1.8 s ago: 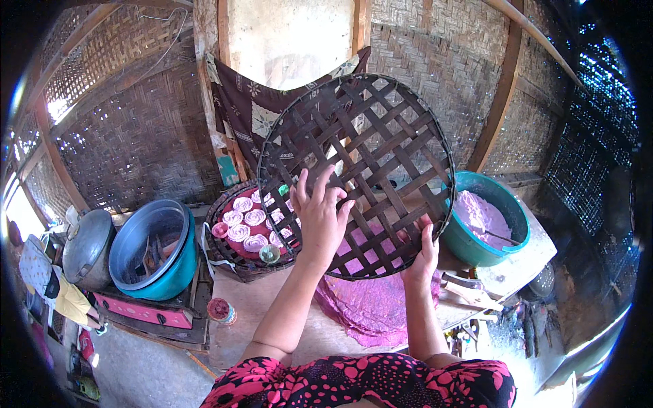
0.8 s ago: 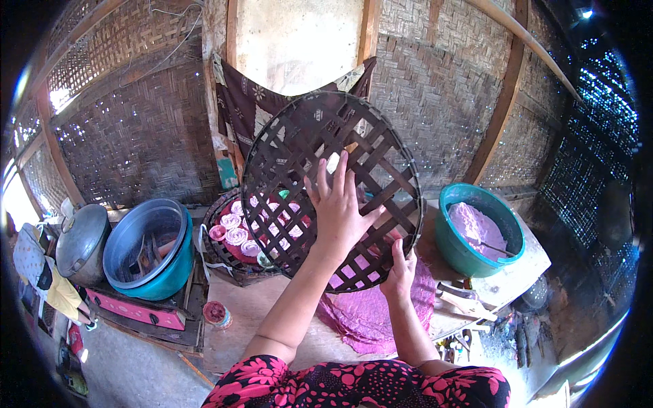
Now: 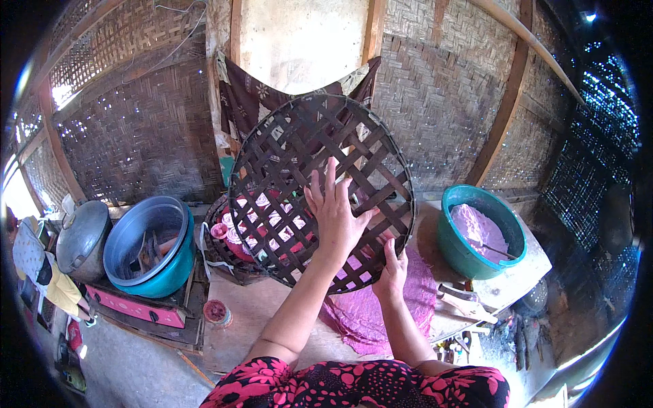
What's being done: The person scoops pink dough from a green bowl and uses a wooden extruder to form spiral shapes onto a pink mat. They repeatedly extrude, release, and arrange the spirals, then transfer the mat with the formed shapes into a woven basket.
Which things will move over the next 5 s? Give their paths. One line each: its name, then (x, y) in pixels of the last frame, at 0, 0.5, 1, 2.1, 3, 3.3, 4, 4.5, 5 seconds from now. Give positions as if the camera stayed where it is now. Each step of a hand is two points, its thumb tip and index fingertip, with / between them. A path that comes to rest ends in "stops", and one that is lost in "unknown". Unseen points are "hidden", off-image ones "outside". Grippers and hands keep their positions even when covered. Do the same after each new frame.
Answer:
round dark woven bamboo tray: (322, 194) (323, 199) (303, 213) (270, 228) stops
wooden extruder handle with brass barrel: (462, 310) (462, 310) (462, 310) (462, 310) (462, 310) (462, 310) (455, 313) (453, 301) (403, 275)
wooden extruder handle with white plunger: (467, 301) (467, 301) (467, 301) (467, 301) (467, 301) (467, 301) (462, 303) (461, 300) (414, 253)
left hand: (371, 212)/(350, 181) (374, 214)/(351, 182) (364, 220)/(332, 184) (255, 301)/(242, 294) (269, 300)/(261, 294) (271, 305)/(268, 306) (402, 329)/(393, 302) (437, 281)/(423, 264) (334, 211)/(375, 208)
right hand: (392, 240)/(385, 232) (391, 241)/(385, 230) (381, 237)/(369, 229) (322, 220)/(316, 221) (298, 260)/(296, 245) (312, 329)/(307, 322) (470, 324)/(482, 297) (475, 321)/(468, 305) (434, 246)/(404, 281)

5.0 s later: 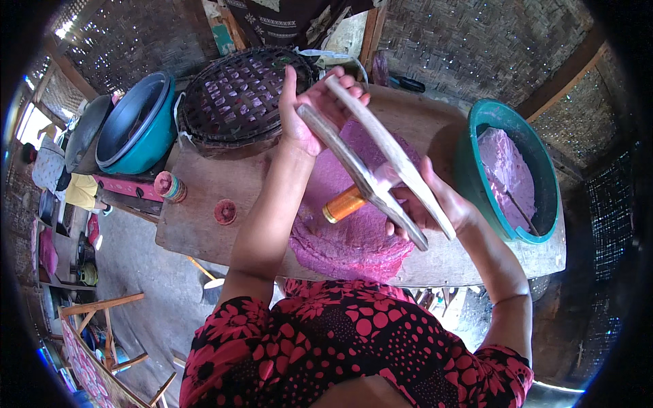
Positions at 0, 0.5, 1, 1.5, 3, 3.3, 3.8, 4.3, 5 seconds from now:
wooden extruder handle with brass barrel: (364, 182) (436, 171) (544, 240) (552, 240) (337, 177) (339, 175) (348, 175) (345, 166) (342, 175)
wooden extruder handle with white plunger: (393, 156) (479, 163) (557, 257) (560, 260) (344, 159) (349, 157) (356, 159) (355, 151) (356, 164)
round pink mesh mat: (352, 199) (352, 199) (357, 190) (399, 190) (356, 198) stops
left hand: (281, 69)/(340, 71) (367, 199)/(367, 159) (361, 240)/(372, 234) (365, 156)/(361, 142) (264, 116)/(284, 117) (264, 108)/(282, 109) (266, 105)/(286, 109) (273, 121)/(304, 129) (296, 174)/(301, 173)
right hand: (428, 158)/(375, 192) (485, 221)/(429, 208) (544, 296)/(521, 236) (546, 294)/(530, 232) (365, 153)/(361, 192) (371, 148)/(369, 191) (374, 156)/(380, 195) (373, 162)/(354, 182) (372, 180)/(352, 195)

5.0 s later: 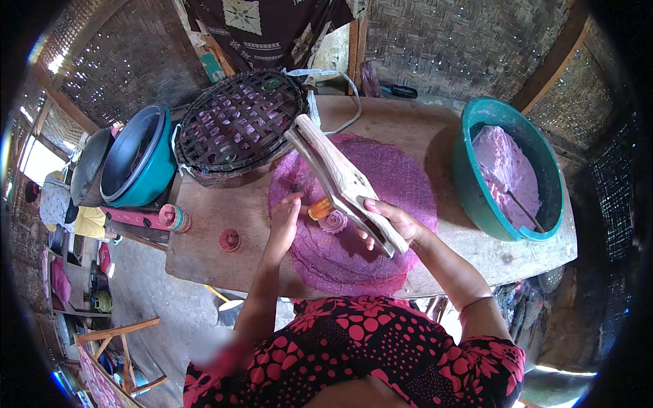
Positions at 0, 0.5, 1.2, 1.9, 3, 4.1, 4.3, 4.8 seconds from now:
wooden extruder handle with brass barrel: (337, 196) (364, 193) (349, 186) (340, 159) (331, 156) (386, 131) (399, 136) (416, 145)
wooden extruder handle with white plunger: (350, 184) (377, 180) (364, 169) (343, 145) (335, 145) (399, 121) (412, 125) (431, 135)
left hand: (295, 197)/(300, 195) (321, 230)/(320, 227) (263, 105)/(310, 99) (256, 116)/(279, 125) (258, 97)/(279, 108) (317, 156)/(315, 162) (314, 177)/(312, 181) (320, 188)/(312, 195)
right hand: (367, 198)/(349, 214) (391, 196)/(371, 212) (393, 176)/(373, 203) (353, 141)/(365, 179) (351, 142)/(364, 177) (420, 127)/(397, 156) (437, 134)/(407, 164) (457, 147)/(419, 177)

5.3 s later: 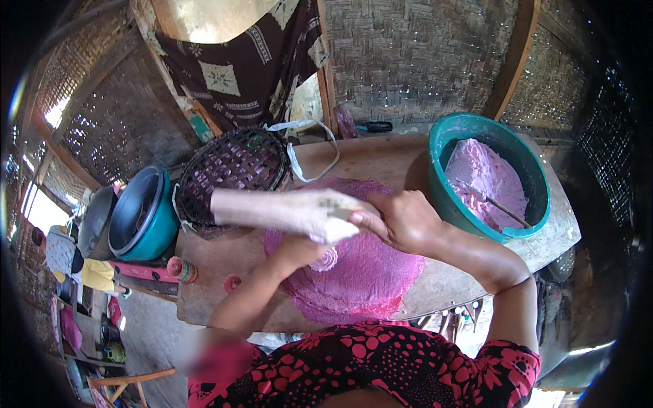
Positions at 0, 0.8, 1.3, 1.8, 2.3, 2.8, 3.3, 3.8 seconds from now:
wooden extruder handle with brass barrel: (301, 219) (368, 226) (328, 177) (347, 163) (362, 175) (363, 188) (361, 137) (370, 161)
wooden extruder handle with white plunger: (321, 209) (385, 268) (434, 157) (380, 202) (389, 196) (398, 195) (321, 119) (274, 158)
long dough spatula: (502, 208) (502, 208) (502, 208) (502, 208) (480, 153) (460, 156) (497, 164) (500, 189)
left hand: (351, 236)/(353, 211) (376, 277)/(384, 263) (348, 172)/(342, 137) (368, 170)/(359, 157) (382, 180)/(375, 168) (383, 190)/(376, 175) (381, 144)/(373, 129) (377, 157)/(361, 145)
right hand: (353, 220)/(371, 212) (349, 269)/(343, 241) (504, 150)/(502, 150) (494, 200)/(498, 201) (485, 156)/(489, 158) (462, 160)/(465, 162) (505, 177)/(508, 175) (495, 199)/(486, 196)

